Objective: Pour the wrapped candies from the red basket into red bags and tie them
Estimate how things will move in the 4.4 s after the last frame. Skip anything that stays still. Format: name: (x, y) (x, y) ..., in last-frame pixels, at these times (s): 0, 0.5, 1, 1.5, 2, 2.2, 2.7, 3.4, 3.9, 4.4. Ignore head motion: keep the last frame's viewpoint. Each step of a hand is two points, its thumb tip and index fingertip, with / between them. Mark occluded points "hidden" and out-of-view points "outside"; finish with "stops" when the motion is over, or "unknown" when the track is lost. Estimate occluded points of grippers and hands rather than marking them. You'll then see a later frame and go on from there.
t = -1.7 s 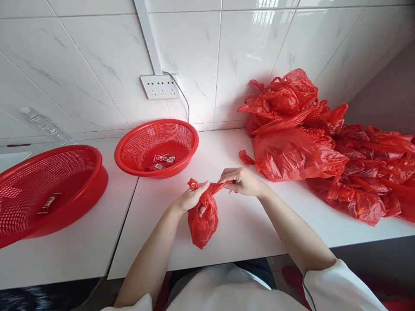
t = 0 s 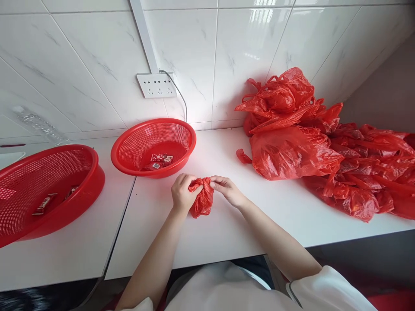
small red plastic bag: (202, 198) (211, 200) (214, 197) (215, 185) (210, 185) (210, 188) (201, 190) (376, 127) hidden hidden
left hand: (199, 182)/(197, 183) (207, 186)/(209, 187) (203, 183)/(208, 178) (198, 176)/(197, 187) (194, 176)/(191, 186) (192, 177)/(191, 187) (197, 177)/(198, 179) (199, 180)/(198, 183) stops
right hand: (211, 184)/(205, 183) (219, 182)/(217, 183) (229, 181)/(225, 184) (230, 170)/(227, 167) (237, 175)/(227, 171) (238, 177)/(227, 176) (212, 194)/(205, 180) (382, 127)/(382, 126) (309, 124)/(314, 132) unknown

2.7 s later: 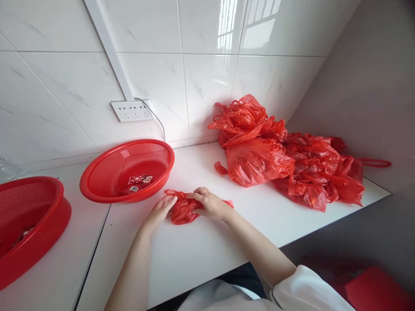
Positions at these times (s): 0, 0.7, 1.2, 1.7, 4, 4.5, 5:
small red plastic bag: (184, 209) (313, 137) hidden hidden hidden hidden hidden
small red plastic bag: hidden hidden hidden hidden (203, 156) (201, 164) (175, 196)
large red bag stuffed with bags: (256, 162) (256, 162) (256, 162) hidden (216, 155) (214, 156) (211, 156)
left hand: (178, 196)/(180, 198) (181, 199)/(180, 202) (180, 200)/(180, 204) (181, 201)/(181, 205) (224, 167)/(215, 152) unknown
right hand: (195, 211)/(186, 198) (316, 137)/(316, 136) (267, 139)/(273, 144) unknown

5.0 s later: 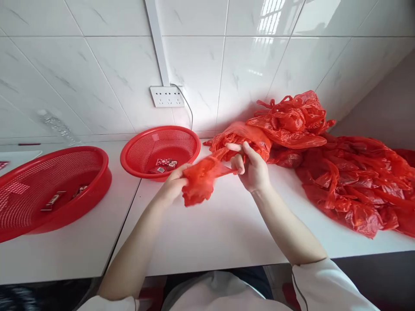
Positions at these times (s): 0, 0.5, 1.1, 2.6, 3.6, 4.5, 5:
small red plastic bag: (201, 180) (201, 178) (207, 200) (184, 193) (168, 200) stops
red perforated plastic basket: (161, 154) (161, 154) (161, 154) (161, 154) (157, 138) (156, 124) (168, 138)
bunch of wrapped candies: (165, 165) (165, 165) (165, 165) (165, 165) (158, 154) (167, 159) (178, 169)
left hand: (187, 175)/(192, 168) (211, 196)/(216, 179) (183, 187)/(182, 171) unknown
right hand: (244, 142)/(226, 146) (217, 168)/(207, 157) (227, 183)/(229, 154) (224, 183)/(221, 179) (171, 154)/(173, 139) (160, 172)/(160, 160) (175, 180)/(167, 171)

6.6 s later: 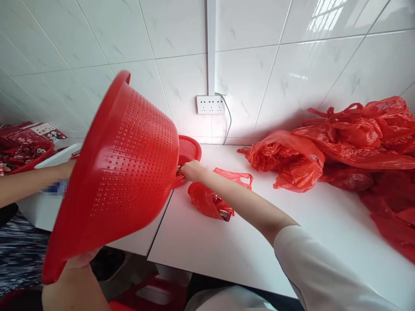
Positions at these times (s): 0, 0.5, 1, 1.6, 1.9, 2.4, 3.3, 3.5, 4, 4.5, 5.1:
small red plastic bag: (211, 199) (211, 199) (226, 191) (227, 190) (225, 191) (238, 187) (301, 206) (311, 203) (282, 205) (284, 203) (292, 202)
red perforated plastic basket: (186, 157) (208, 150) stops
bunch of wrapped candies: (222, 208) (222, 208) (222, 208) (223, 194) (223, 198) (245, 188) hidden hidden hidden hidden hidden
right hand: (183, 180)/(184, 176) (226, 168)/(223, 165) (241, 210)/(237, 201) (227, 193)/(227, 192) (235, 192)/(230, 182) (271, 165)/(268, 156) (243, 180)/(252, 184) (263, 152)/(261, 159) (257, 177)/(249, 176) (263, 184)/(264, 186) (264, 177)/(256, 177)

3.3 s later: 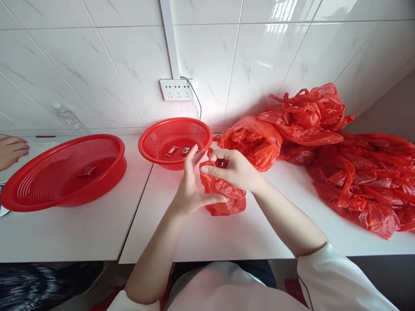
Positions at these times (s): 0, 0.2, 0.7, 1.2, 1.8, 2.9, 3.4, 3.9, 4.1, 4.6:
small red plastic bag: (224, 192) (220, 188) (202, 195) (206, 195) (218, 193) hidden (305, 175) stops
left hand: (226, 196)/(207, 152) (220, 169)/(219, 166) (221, 188)/(222, 169) (214, 167)/(220, 166) (215, 174)/(216, 167) (200, 192)/(201, 194) (208, 198)/(210, 202) (226, 179)/(229, 171) (246, 166)/(235, 143) (230, 150)/(230, 138)
right hand: (202, 170)/(212, 172) (214, 139)/(218, 147) (213, 165)/(206, 165) (221, 171)/(225, 173) (225, 164)/(219, 165) unknown

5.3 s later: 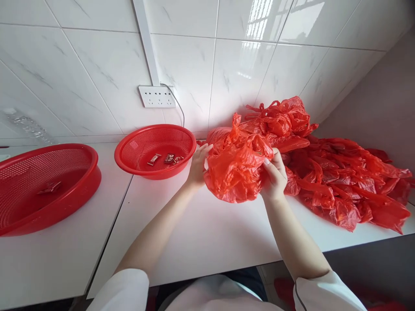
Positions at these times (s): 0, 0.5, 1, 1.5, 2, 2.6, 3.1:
small red plastic bag: (235, 171) (213, 220) (196, 216) (184, 210) (170, 206) (165, 208) (165, 208)
red perforated plastic basket: (156, 152) (156, 152) (156, 152) (156, 152) (156, 152) (154, 148) (162, 130)
large red bag stuffed with bags: (237, 143) (237, 154) stops
bunch of wrapped candies: (165, 159) (165, 159) (165, 159) (165, 159) (165, 159) (165, 157) (178, 163)
left hand: (220, 164)/(214, 148) (167, 238)/(157, 240) (175, 226)/(184, 192) (164, 229)/(163, 188) (160, 218)/(156, 196) (136, 171)/(139, 172) (140, 181)/(140, 171)
right hand: (264, 160)/(261, 158) (268, 183)/(252, 195) (208, 200)/(211, 207) (216, 213)/(209, 203) (192, 208)/(185, 207) (222, 188)/(221, 186) (199, 166)/(199, 163)

